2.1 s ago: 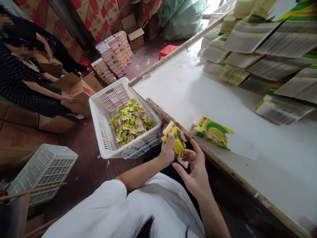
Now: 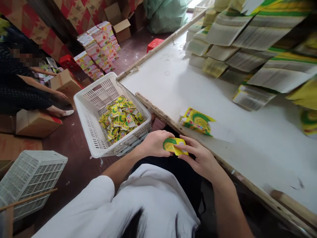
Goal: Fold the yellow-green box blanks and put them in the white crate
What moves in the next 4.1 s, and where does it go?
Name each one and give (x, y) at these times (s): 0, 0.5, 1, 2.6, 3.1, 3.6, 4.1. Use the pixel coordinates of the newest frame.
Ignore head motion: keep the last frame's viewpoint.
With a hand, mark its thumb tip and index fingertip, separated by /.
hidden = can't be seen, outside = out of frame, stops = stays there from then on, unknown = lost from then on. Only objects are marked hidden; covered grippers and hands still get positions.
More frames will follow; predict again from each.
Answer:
yellow-green box blank: (174, 145) (172, 142) (176, 133) hidden hidden hidden hidden
yellow-green box blank: (199, 120) (199, 120) (199, 120) (201, 121) (216, 118) (200, 126) (169, 132)
left hand: (173, 155)/(175, 141) (170, 148)/(174, 137) (168, 129)/(161, 123) (143, 133)/(145, 124) (103, 221)/(124, 228) (142, 198)/(157, 196) (165, 124)/(176, 122)
right hand: (178, 153)/(173, 147) (177, 149)/(173, 142) (183, 144)/(180, 136) (204, 130)/(209, 124) (208, 130)/(234, 118) (193, 141)/(212, 127) (173, 150)/(183, 128)

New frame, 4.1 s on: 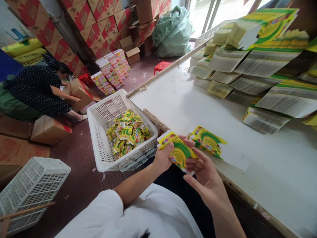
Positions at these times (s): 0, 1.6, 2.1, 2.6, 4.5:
yellow-green box blank: (177, 151) (194, 168) (190, 168) (188, 160) hidden
left hand: (174, 144)/(185, 141) (199, 187)/(195, 155) (193, 183)/(191, 161) (184, 171)/(183, 152) (82, 123)/(58, 122)
right hand: (182, 171)/(192, 148) (201, 164)/(200, 147) (193, 163)/(186, 148) unknown

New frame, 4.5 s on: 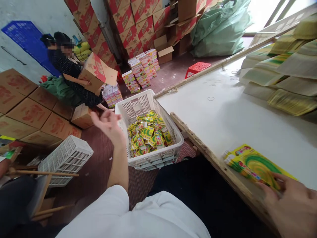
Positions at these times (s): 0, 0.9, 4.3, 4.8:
yellow-green box blank: hidden (202, 165) (222, 192) (221, 174)
left hand: (116, 115)/(99, 111) (211, 170)/(222, 155) (222, 216)/(229, 180) (212, 182)/(215, 163)

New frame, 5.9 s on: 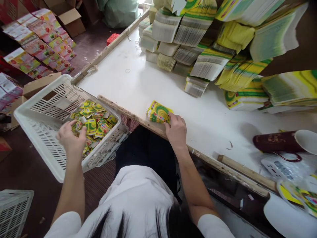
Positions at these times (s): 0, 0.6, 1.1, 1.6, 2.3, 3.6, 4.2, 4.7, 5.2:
yellow-green box blank: (161, 112) (151, 117) (130, 139) (132, 144) (127, 135) (140, 140) (133, 137) (136, 134) (139, 133)
left hand: (87, 126)/(79, 120) (145, 134)/(146, 121) (125, 142)/(141, 128) (129, 149)/(146, 134) (117, 134)/(132, 126) (145, 141)/(139, 122) (142, 146)/(132, 123) (136, 139)/(129, 121) (135, 131)/(135, 130)
right hand: (166, 121)/(168, 113) (153, 129)/(158, 117) (138, 145)/(144, 134) (138, 145)/(148, 133) (135, 146)/(136, 135) (146, 140)/(145, 125) (146, 147)/(143, 136) (144, 143)/(144, 134) (147, 142)/(146, 135)

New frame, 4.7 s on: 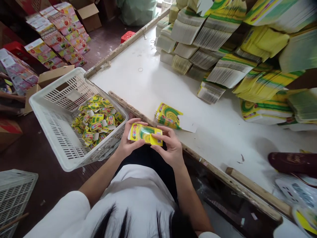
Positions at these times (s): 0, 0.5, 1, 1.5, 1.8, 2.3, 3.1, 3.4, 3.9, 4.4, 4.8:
yellow-green box blank: (146, 134) (149, 134) (95, 124) (95, 124) (95, 124) (95, 124) (95, 124) (95, 124) (95, 124) hidden hidden
yellow-green box blank: (169, 115) (169, 115) (170, 115) (141, 129) (141, 126) (150, 133) (147, 133) (145, 130) (146, 132) (107, 119) (107, 119)
yellow-green box blank: hidden hidden hidden (168, 115) (168, 115) (168, 115) (168, 115) (168, 115) (168, 115) (170, 115) (158, 121)
left hand: (144, 139)/(138, 121) (144, 131)/(143, 131) (103, 122)/(88, 115) (140, 122)/(149, 122) (133, 125)/(141, 123) (148, 148)/(148, 124) (146, 140)/(143, 127) (143, 136)/(131, 121) (136, 123)/(133, 124) unknown
right hand: (151, 144)/(152, 135) (154, 143)/(154, 136) (175, 123)/(179, 115) (145, 146)/(153, 133) (146, 138)/(148, 133) (154, 141)/(161, 132) (152, 140)/(150, 130) (153, 144)/(150, 136) (149, 141)/(150, 133) (170, 125)/(181, 113) (163, 133)/(170, 120)

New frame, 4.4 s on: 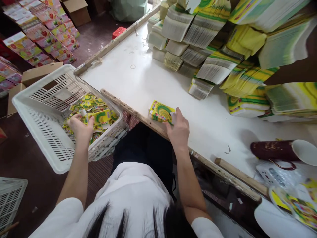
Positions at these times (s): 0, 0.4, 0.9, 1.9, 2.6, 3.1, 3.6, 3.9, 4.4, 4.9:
yellow-green box blank: (163, 112) (152, 118) (137, 125) (142, 135) (136, 132) (137, 131) (92, 122) (90, 130) stops
yellow-green box blank: hidden (159, 111) (159, 111) (159, 111) (159, 111) (159, 111) (162, 112) (159, 115) (130, 127) (139, 132)
right hand: (164, 122)/(173, 110) (157, 130)/(163, 117) (144, 135)/(145, 130) (142, 139)/(142, 121) (144, 145)/(139, 136) (142, 140)/(143, 133) (168, 119)/(173, 111) (160, 126)/(170, 115) (137, 140)/(140, 131) (146, 138)/(143, 131)

